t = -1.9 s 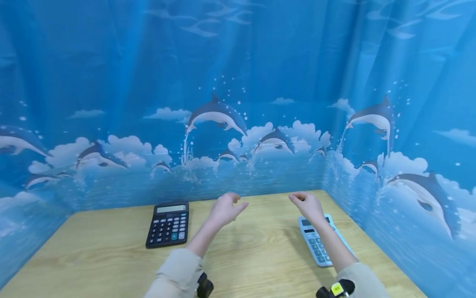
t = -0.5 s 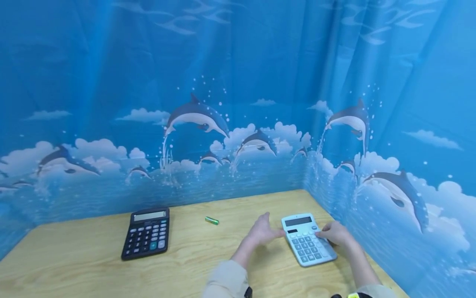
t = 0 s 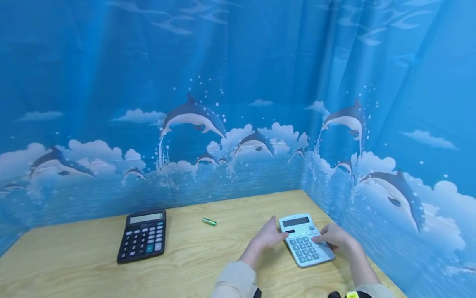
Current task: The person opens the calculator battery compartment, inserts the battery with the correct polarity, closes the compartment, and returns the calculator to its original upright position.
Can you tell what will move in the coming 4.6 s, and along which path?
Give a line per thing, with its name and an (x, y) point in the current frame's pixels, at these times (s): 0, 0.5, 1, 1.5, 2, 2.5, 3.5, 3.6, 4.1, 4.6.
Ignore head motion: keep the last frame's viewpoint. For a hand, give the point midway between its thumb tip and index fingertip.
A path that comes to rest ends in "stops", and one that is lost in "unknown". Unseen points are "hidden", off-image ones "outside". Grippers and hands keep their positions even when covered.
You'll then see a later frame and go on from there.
light blue calculator: (306, 240) (306, 240) (306, 240) (305, 241) (295, 235) (285, 234) (258, 217) (255, 215) (242, 211) (234, 215)
left hand: (281, 226) (288, 231) (283, 229) (280, 230) (271, 228) (261, 224) (235, 211) (232, 210) (220, 211) (209, 219)
right hand: (316, 242) (317, 245) (318, 243) (315, 242) (305, 232) (295, 231) (277, 224) (274, 221) (260, 222) (249, 220)

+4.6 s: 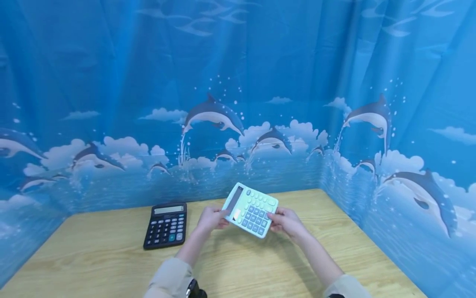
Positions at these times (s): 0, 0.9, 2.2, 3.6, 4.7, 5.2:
light blue calculator: (250, 210) (241, 217) (229, 225) (224, 244) (221, 253) (221, 255)
light blue battery cover: hidden hidden hidden (225, 229) (220, 237) (219, 238)
left hand: (226, 213) (215, 216) (211, 215) (211, 228) (212, 242) (211, 244)
right hand: (265, 216) (258, 217) (241, 234) (225, 257) (218, 274) (218, 276)

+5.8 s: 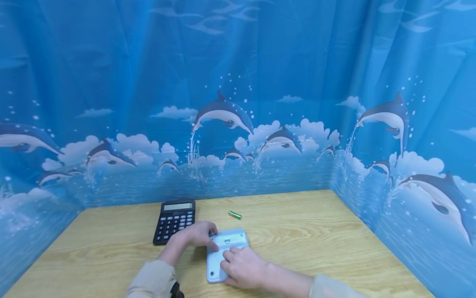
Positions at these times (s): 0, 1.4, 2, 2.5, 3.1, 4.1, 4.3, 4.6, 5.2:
right hand: (224, 276) (230, 241) (224, 242) stops

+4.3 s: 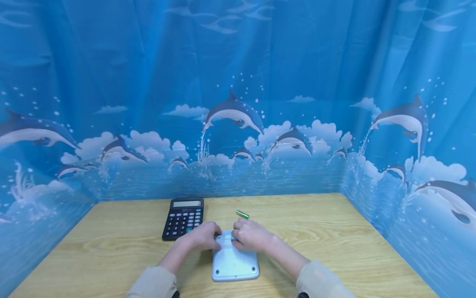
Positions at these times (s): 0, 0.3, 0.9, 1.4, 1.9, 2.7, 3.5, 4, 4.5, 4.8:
light blue battery cover: (229, 237) (229, 236) (229, 235) (229, 233) (229, 233) (229, 233) (235, 228) (249, 219) (264, 219) (269, 222)
right hand: (234, 242) (233, 241) (232, 240) (232, 238) (231, 236) (231, 231) (235, 225) (251, 217) (267, 220) (272, 222)

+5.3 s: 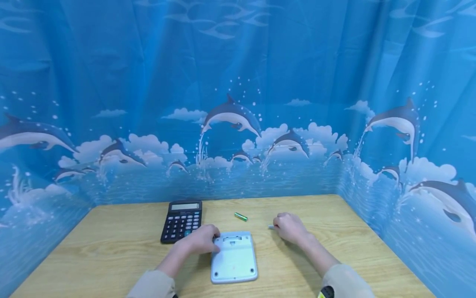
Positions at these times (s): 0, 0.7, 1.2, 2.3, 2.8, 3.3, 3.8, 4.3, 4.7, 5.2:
green battery: (241, 217) (241, 217) (241, 217) (241, 217) (241, 217) (241, 217) (239, 216) (238, 215) (240, 216) (250, 210)
right hand: (276, 228) (278, 232) (279, 233) (261, 219) (249, 213) (242, 215) (238, 217) (239, 218) (242, 217) (248, 211)

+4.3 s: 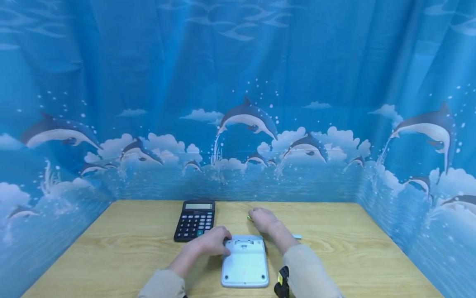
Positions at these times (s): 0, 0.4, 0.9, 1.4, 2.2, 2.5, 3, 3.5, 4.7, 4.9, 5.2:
green battery: (251, 219) (253, 219) (263, 213) (267, 211) (249, 226) (246, 234) (245, 237) (242, 238) (242, 243) stops
right hand: (252, 221) (255, 220) (261, 215) (264, 212) (246, 225) (242, 232) (239, 234) (238, 237) (234, 239) stops

